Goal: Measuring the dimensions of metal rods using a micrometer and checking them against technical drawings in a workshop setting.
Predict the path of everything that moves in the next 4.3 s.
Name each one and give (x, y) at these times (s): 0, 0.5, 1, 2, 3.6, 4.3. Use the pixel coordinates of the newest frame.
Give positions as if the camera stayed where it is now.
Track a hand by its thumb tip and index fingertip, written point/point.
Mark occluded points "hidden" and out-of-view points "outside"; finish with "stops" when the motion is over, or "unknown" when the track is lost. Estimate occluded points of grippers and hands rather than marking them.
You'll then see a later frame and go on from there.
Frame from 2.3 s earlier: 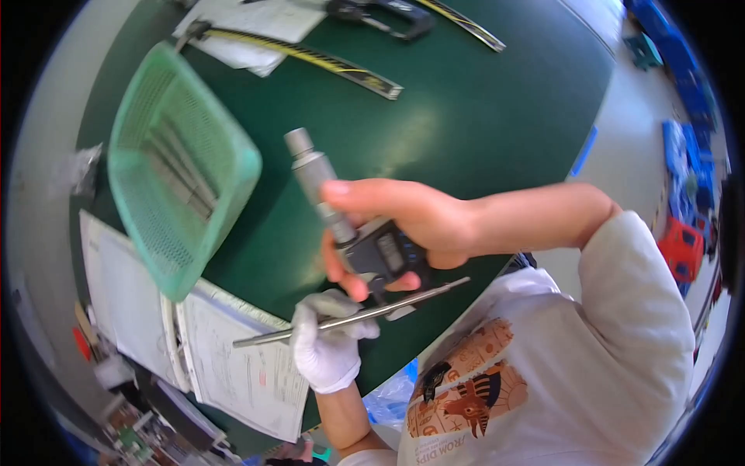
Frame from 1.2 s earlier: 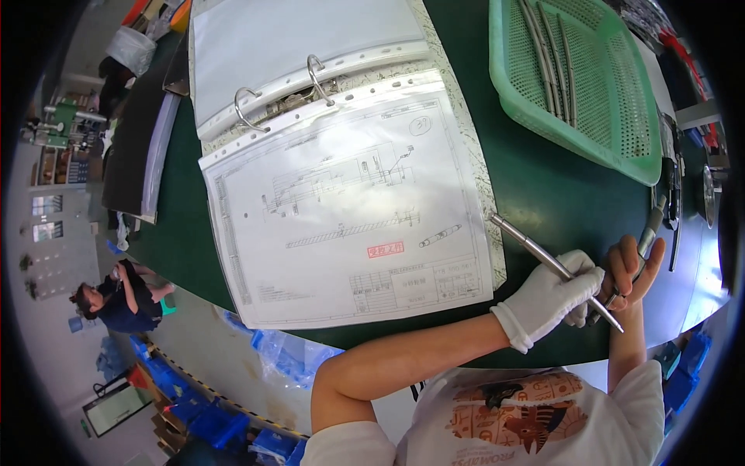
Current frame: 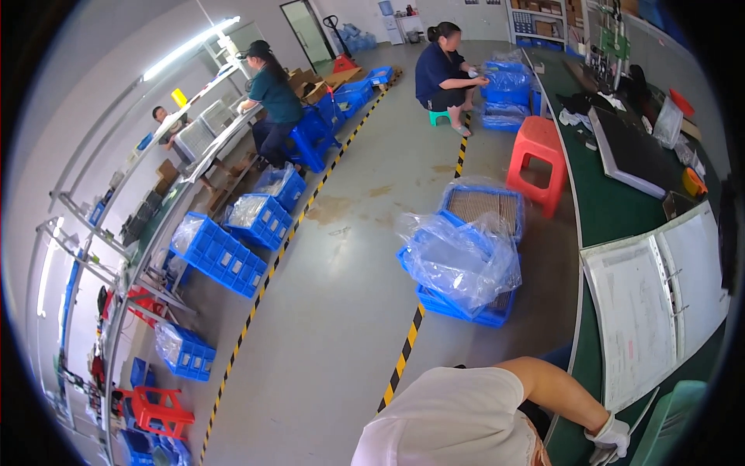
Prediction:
steel rod with stepped tip: (629, 433) (630, 432) (606, 463) outside outside outside
left hand: (620, 457)/(611, 464) (621, 456)/(610, 465) outside outside outside outside

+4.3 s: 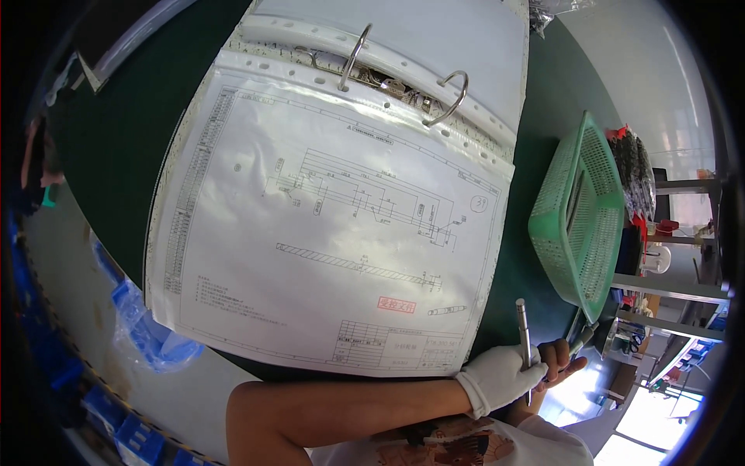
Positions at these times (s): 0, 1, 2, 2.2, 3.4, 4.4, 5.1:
digital micrometer: (576, 345) (578, 343) (536, 358) (534, 359) (539, 365) (514, 358) (537, 341)
steel rod with stepped tip: (526, 351) (527, 348) (491, 354) (485, 357) (484, 375) (482, 353) (516, 311)
left hand: (542, 369)/(534, 377) (541, 367)/(533, 374) (507, 333)/(493, 350) (507, 328)/(490, 345) (505, 338)/(487, 365) (497, 353)/(483, 365) (526, 339)/(514, 337)
right hand: (586, 359)/(563, 365) (587, 356)/(563, 360) (563, 343)/(529, 351) (558, 343)/(524, 354) (561, 347)/(524, 365) (550, 338)/(526, 344) (570, 317)/(550, 321)

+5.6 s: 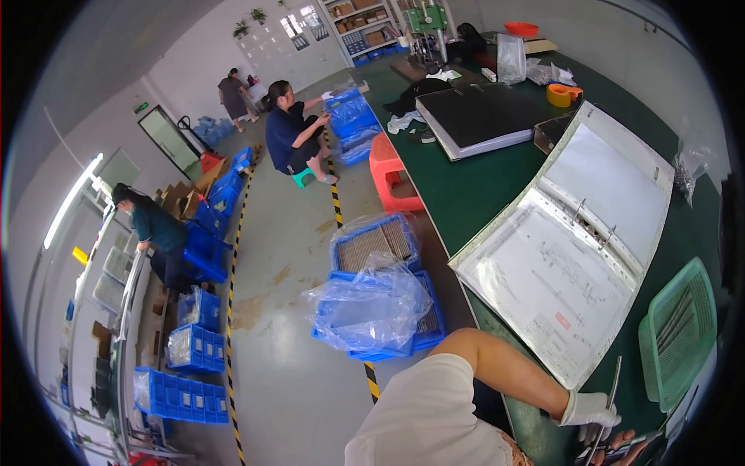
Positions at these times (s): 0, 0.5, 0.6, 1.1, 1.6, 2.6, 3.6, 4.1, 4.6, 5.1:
digital micrometer: (626, 447) (609, 462) (607, 455) (606, 448) (610, 443) stops
steel rod with stepped tip: (608, 414) (591, 431) (589, 421) (573, 441) (570, 441) (566, 446) (563, 449) (563, 450) (561, 449) (557, 461)
left hand: (617, 418)/(600, 433) (614, 397)/(592, 424) (604, 395)/(588, 415) (602, 392)/(584, 419) (603, 388)/(582, 415) (607, 376)/(587, 409) (604, 379)/(585, 413) (603, 384)/(582, 416) (606, 366)/(588, 401) (601, 384)/(584, 412)
right hand: (648, 444)/(628, 437) (635, 453)/(622, 445) (639, 448)/(617, 441) (628, 446)/(608, 434) (633, 439)/(607, 428) (633, 440)/(607, 429) (629, 438)/(607, 426) stops

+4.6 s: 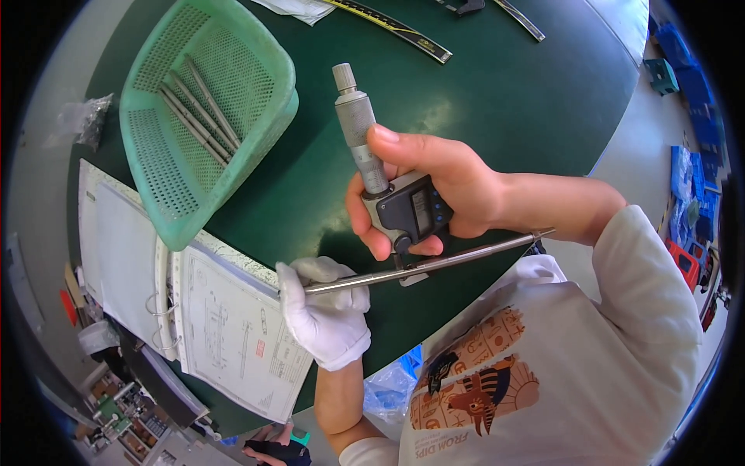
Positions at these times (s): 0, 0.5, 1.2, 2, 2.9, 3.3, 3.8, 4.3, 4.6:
steel rod with stepped tip: (419, 268) (441, 267) (457, 265) (465, 253) (481, 250) (487, 247) (497, 248) stops
left hand: (270, 273)/(327, 280) (296, 267)/(346, 278) (299, 270)/(346, 279) (304, 268)/(344, 279) (318, 274)/(357, 284) (326, 271)/(366, 279) (338, 274)/(365, 278) (352, 277)/(374, 271) (349, 280)/(371, 279)
right hand: (372, 123)/(366, 232) (377, 123)/(356, 228) (366, 127)/(357, 235) (360, 131)/(361, 234) (358, 134)/(359, 235) (356, 133)/(358, 237) (364, 133)/(356, 233) (358, 139)/(360, 238) (362, 129)/(352, 228)

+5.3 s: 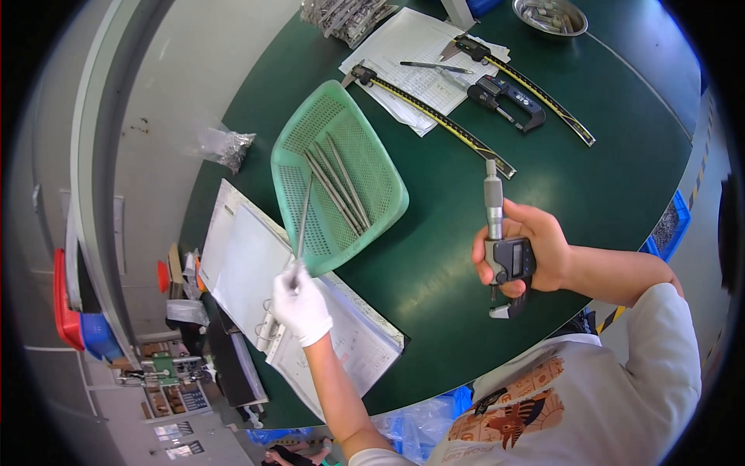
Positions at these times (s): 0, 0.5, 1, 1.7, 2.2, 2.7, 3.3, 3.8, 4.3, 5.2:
digital micrometer: (503, 248) (498, 256) (504, 244) (464, 258) (466, 262) stops
steel rod with stepped tip: hidden hidden (293, 214) (406, 325) (418, 321) (417, 322) (417, 322) (423, 323) (422, 323) (433, 324)
left hand: (291, 267)/(290, 272) (364, 184)/(346, 192) (285, 202)/(301, 207) (400, 326)/(411, 318) (415, 325)/(425, 317) (412, 325)/(423, 318) (383, 308)/(411, 318) (391, 308)/(418, 318) (388, 310)/(417, 317) (406, 311)/(432, 319)
right hand: (504, 197)/(479, 258) (500, 211)/(474, 274) (510, 188)/(479, 250) (463, 208)/(442, 273) (464, 212)/(443, 281) (464, 211)/(441, 281) (458, 215)/(441, 286) (461, 216)/(440, 282) (454, 222)/(441, 288) (457, 222)/(441, 286)

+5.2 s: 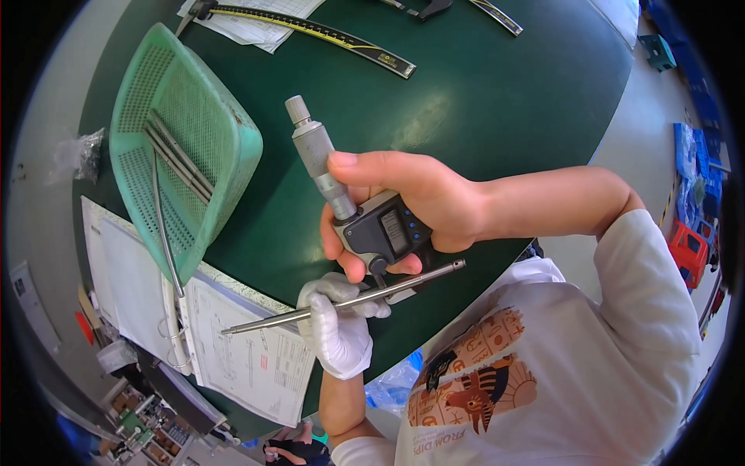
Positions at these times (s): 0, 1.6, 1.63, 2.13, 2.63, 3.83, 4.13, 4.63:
steel rod with stepped tip: (347, 303) (370, 300) (372, 299) (389, 295) (390, 293) (407, 290) (427, 292) (431, 285)
left hand: (305, 298)/(344, 296) (260, 307)/(306, 312) (262, 306)/(309, 312) (280, 296)/(328, 303) (278, 295)/(326, 301) (268, 298)/(304, 309) (288, 296)/(331, 308) (294, 292)/(335, 301)
right hand: (337, 156)/(338, 257) (341, 138)/(340, 251) (341, 140)/(340, 253) (342, 143)/(339, 263) (335, 158)/(340, 265) (337, 141)/(344, 261) (343, 145)/(339, 262) (334, 156)/(347, 266)

